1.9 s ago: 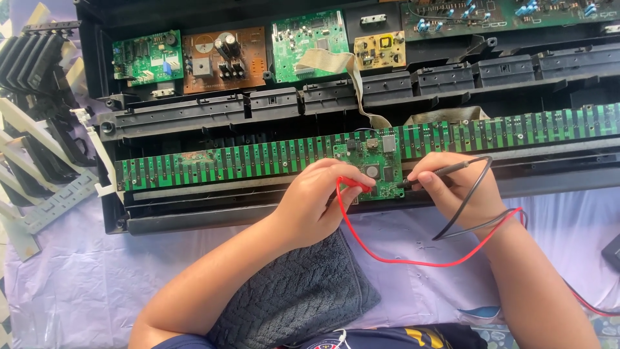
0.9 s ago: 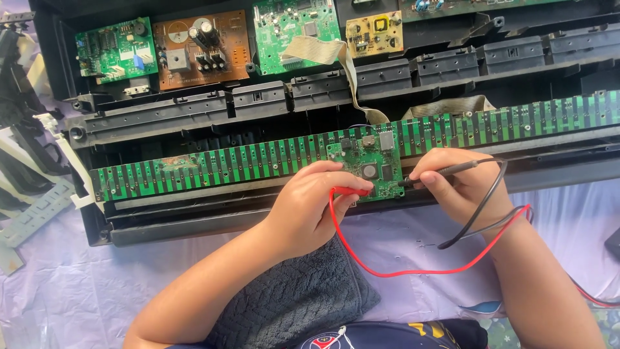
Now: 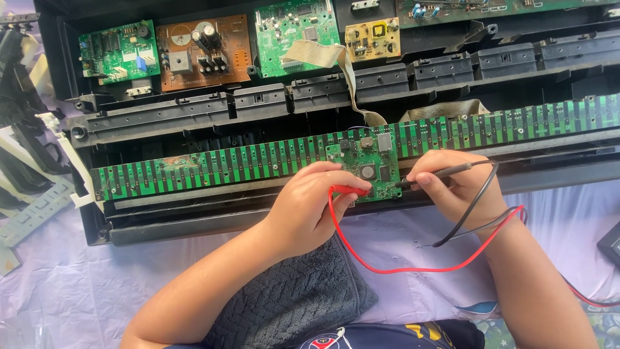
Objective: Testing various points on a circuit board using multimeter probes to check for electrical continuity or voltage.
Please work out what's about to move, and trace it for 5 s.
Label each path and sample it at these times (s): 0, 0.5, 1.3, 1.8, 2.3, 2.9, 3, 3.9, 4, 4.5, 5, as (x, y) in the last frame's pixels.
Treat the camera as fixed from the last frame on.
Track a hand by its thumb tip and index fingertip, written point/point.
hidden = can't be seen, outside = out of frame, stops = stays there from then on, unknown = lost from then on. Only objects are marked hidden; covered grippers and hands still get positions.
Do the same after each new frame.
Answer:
red multimeter probe: (350, 190) (349, 189) (349, 189) (349, 188) (349, 189) (351, 189) (350, 189) (354, 199) stops
left hand: (354, 193)/(363, 184) (354, 190)/(364, 184) (355, 190)/(364, 184) (356, 190)/(363, 185) (356, 191)/(363, 186) (356, 191)/(365, 186) (356, 192)/(363, 187) (364, 201)/(367, 196) stops
right hand: (420, 173)/(413, 179) (415, 168)/(411, 181) (417, 168)/(413, 182) (415, 171)/(412, 185) (416, 171)/(412, 184) (412, 175)/(408, 187) (413, 177)/(407, 187) (415, 172)/(411, 186) (413, 171)/(410, 187) stops

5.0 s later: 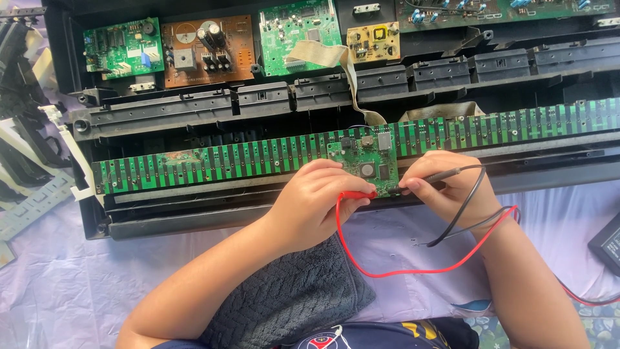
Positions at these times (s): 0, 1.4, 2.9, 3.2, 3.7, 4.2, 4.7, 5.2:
right hand: (407, 174)/(403, 186) (407, 175)/(403, 182) (409, 174)/(404, 185) (410, 174)/(405, 184) (421, 165)/(411, 180) (422, 161)/(412, 176) (428, 160)/(415, 176) (420, 163)/(411, 177)

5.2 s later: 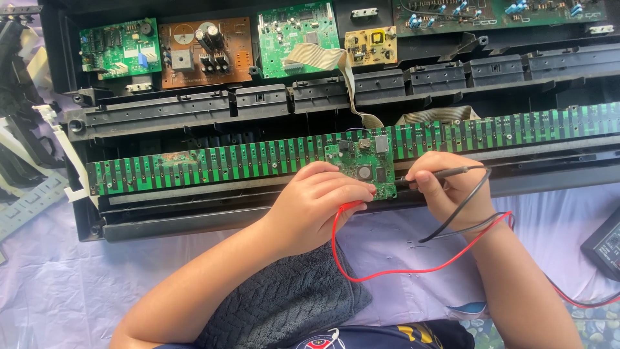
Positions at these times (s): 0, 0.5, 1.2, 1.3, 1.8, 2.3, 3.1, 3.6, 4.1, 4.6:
right hand: (416, 166)/(408, 180) (419, 163)/(409, 178) (418, 164)/(411, 179) (425, 161)/(415, 179) (430, 157)/(418, 176) (422, 163)/(412, 181) (434, 155)/(417, 170) (429, 151)/(414, 161) (419, 155)/(407, 165) (417, 157)/(404, 165)

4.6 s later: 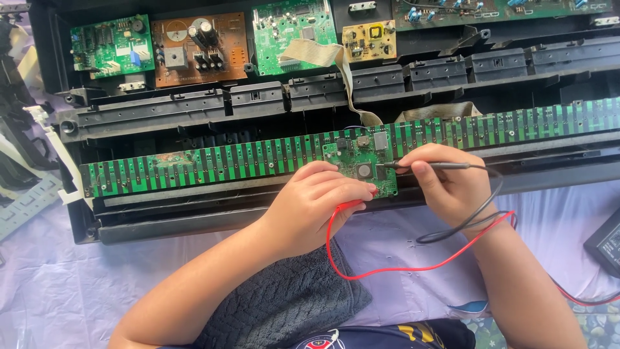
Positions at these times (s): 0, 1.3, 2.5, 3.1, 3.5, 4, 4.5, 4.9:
red multimeter probe: (353, 204) (351, 203) (351, 201) (351, 197) (349, 194) (347, 196) (347, 197) (346, 191)
black multimeter probe: (431, 166) (442, 162) (442, 150) (441, 151) (443, 152) (447, 155) (445, 161) (446, 160)
left hand: (362, 201)/(370, 197) (362, 201)/(371, 196) (360, 201)/(367, 196) (361, 192)/(365, 192) (356, 190)/(362, 186) (358, 187)/(359, 184) (357, 187)/(359, 186) (355, 183)/(358, 180)
right hand: (416, 155)/(403, 163) (431, 148)/(420, 162) (429, 142)/(421, 157) (427, 148)/(417, 157) (431, 148)/(418, 157) (433, 151)/(421, 158) stops

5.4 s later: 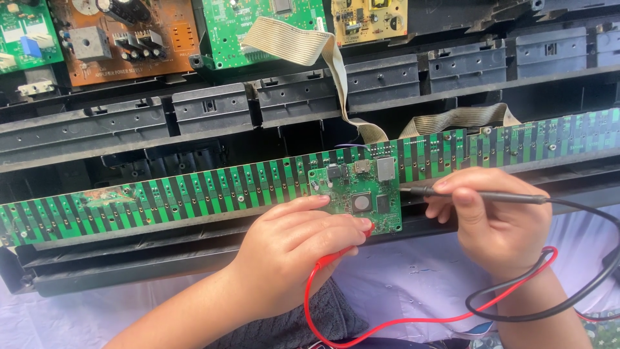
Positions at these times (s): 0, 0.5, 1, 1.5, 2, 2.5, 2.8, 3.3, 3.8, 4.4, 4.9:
black multimeter probe: (479, 195) (472, 200) (473, 200) (474, 200) (476, 201) (473, 203) (473, 201) (525, 222) (415, 221) (382, 201) (388, 209)
left hand: (349, 241)/(357, 238) (351, 240)/(356, 239) (347, 238)/(356, 234) (348, 239)/(356, 236) (350, 237)/(356, 236) (346, 237)/(357, 236) (345, 234)/(358, 233) (348, 240)/(360, 239) (347, 243)/(356, 240) (347, 255)/(356, 254) (347, 255)/(356, 254)
right hand: (460, 185)/(441, 190) (454, 195)/(437, 195) (455, 190)/(440, 194) (455, 193)/(439, 193) (457, 190)/(442, 195) (454, 195)/(440, 198) (454, 193)/(440, 196) (510, 220)/(478, 220) (400, 193)/(401, 190) (416, 191)/(419, 200) (398, 190)/(412, 198)

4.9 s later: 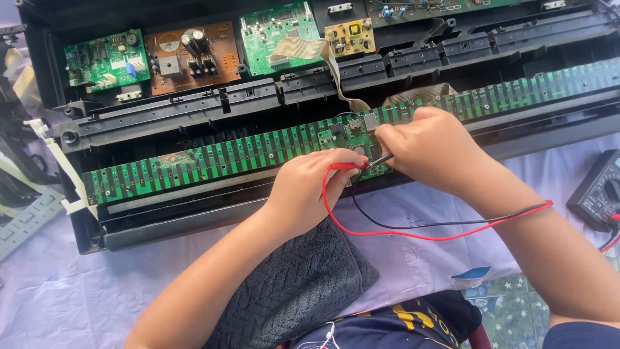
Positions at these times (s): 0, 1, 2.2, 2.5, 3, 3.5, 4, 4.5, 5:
red multimeter probe: (348, 166) (347, 166) (349, 169) (350, 171) (342, 157) (333, 147) (344, 130) (343, 154) (340, 150)
black multimeter probe: (382, 160) (410, 161) (408, 154) (411, 160) (449, 161) (440, 113) (415, 128) (415, 132) (415, 134)
left hand: (354, 168)/(360, 166) (352, 166)/(358, 161) (354, 170)/(362, 168) (356, 173)/(364, 171) (350, 161)/(358, 158) (334, 149)/(345, 141) (356, 133)/(365, 125) (346, 145)/(353, 143) (343, 145)/(352, 142)
right hand: (387, 146)/(396, 146) (418, 147)/(398, 146) (420, 152)/(410, 141) (408, 152)/(424, 155) (446, 144)/(431, 167) (431, 116)/(414, 114) (407, 129)/(395, 133) (405, 134)/(395, 138) (404, 136)/(395, 141)

